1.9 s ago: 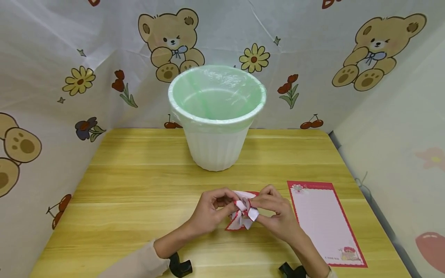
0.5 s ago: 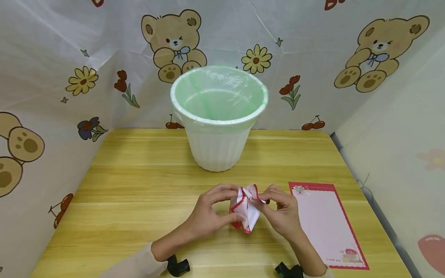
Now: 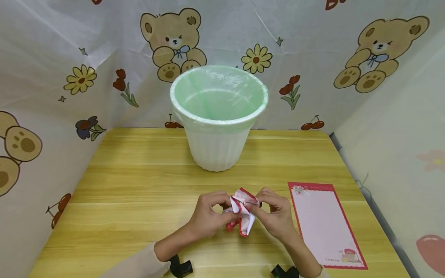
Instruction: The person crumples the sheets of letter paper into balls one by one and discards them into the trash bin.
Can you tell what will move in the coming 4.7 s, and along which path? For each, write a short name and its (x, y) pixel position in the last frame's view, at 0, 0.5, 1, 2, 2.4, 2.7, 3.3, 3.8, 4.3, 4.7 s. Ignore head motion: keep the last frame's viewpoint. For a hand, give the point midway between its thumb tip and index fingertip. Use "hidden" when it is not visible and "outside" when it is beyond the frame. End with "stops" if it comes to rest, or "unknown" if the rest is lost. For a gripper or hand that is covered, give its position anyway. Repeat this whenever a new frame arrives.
red-bordered pink letter paper: (243, 211) (240, 207) (235, 205) (237, 206) (240, 207) (242, 210) (235, 206) (235, 205) stops
left hand: (241, 216) (239, 212) (236, 206) (238, 206) (232, 207) (238, 214) (234, 216) (231, 213) (230, 206) (234, 209)
right hand: (251, 207) (250, 203) (244, 210) (248, 208) (253, 205) (256, 206) (246, 212) (245, 211) stops

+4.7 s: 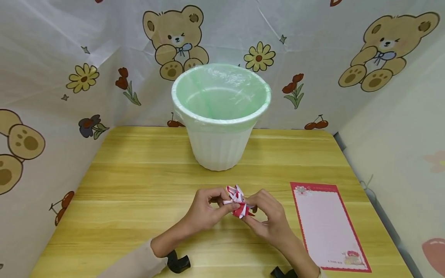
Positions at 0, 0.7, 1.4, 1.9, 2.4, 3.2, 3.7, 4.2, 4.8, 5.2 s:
red-bordered pink letter paper: (238, 202) (241, 199) (238, 211) (241, 216) (237, 209) (239, 211) (240, 211) (235, 211) (232, 216) (234, 222)
left hand: (235, 209) (239, 204) (238, 210) (236, 219) (230, 208) (233, 214) (232, 213) (225, 208) (225, 213) (230, 219)
right hand: (244, 210) (249, 209) (248, 220) (248, 223) (243, 215) (244, 216) (242, 216) (246, 215) (244, 223) (246, 229)

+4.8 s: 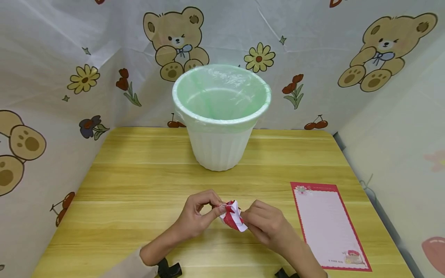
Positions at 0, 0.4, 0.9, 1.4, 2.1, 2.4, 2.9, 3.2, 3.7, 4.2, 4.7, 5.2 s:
red-bordered pink letter paper: (233, 215) (235, 222) (235, 222) (231, 223) (227, 211) (228, 211) (227, 213) (227, 214) (227, 215) (225, 215) (222, 210) (221, 199)
left hand: (226, 212) (231, 219) (230, 220) (225, 221) (219, 210) (219, 210) (219, 212) (219, 213) (218, 214) (216, 214) (214, 210) (211, 199)
right hand: (245, 222) (247, 229) (246, 229) (240, 228) (248, 204) (254, 183) (270, 137) (274, 117) (275, 93) (269, 90) stops

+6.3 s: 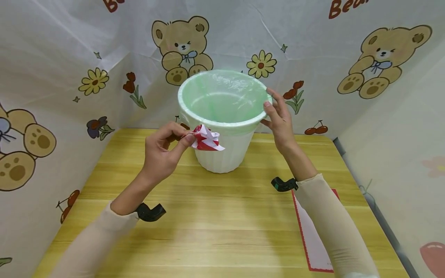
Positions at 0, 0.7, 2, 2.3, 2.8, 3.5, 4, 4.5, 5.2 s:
red-bordered pink letter paper: (207, 139) (200, 99) hidden hidden hidden hidden hidden hidden hidden
red-bordered pink letter paper: (311, 237) (311, 237) (311, 237) (311, 237) (311, 237) (311, 237) (311, 237) (325, 227) (283, 226)
left hand: (195, 137) (189, 97) (190, 91) (184, 98) (184, 125) (193, 173) (200, 194) (204, 205) (212, 210)
right hand: (270, 96) (270, 96) (270, 96) (271, 96) (274, 100) (290, 156) (314, 196) (331, 220) (293, 223)

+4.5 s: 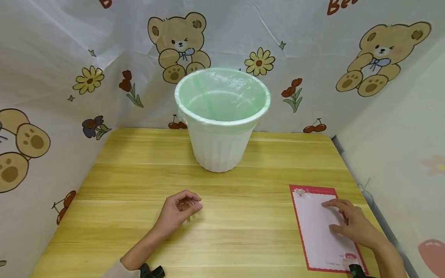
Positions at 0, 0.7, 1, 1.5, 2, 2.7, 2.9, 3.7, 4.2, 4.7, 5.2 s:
red-bordered pink letter paper: (326, 227) (283, 227) (270, 225) (249, 225) (236, 224) (235, 222) (235, 222) (236, 221) (238, 219) (241, 214) (238, 219)
left hand: (202, 205) (210, 210) (216, 214) (221, 217) (220, 221) (219, 218) (219, 219) (215, 223) (214, 211) (215, 201) (214, 202)
right hand: (330, 219) (293, 222) (281, 221) (258, 220) (246, 221) (253, 220) (253, 221) (257, 221) (263, 211) (271, 197) (269, 205)

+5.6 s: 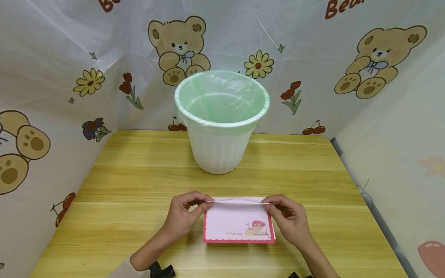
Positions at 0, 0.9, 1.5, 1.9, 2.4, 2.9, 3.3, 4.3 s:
red-bordered pink letter paper: (238, 219) (230, 225) (231, 214) (234, 214) (239, 218) (235, 219) (235, 219) (230, 210)
left hand: (214, 206) (228, 208) (229, 203) (227, 206) (229, 216) (229, 215) (228, 212) (227, 208)
right hand: (269, 208) (245, 212) (246, 201) (248, 201) (251, 202) (243, 208) (242, 208) (240, 210)

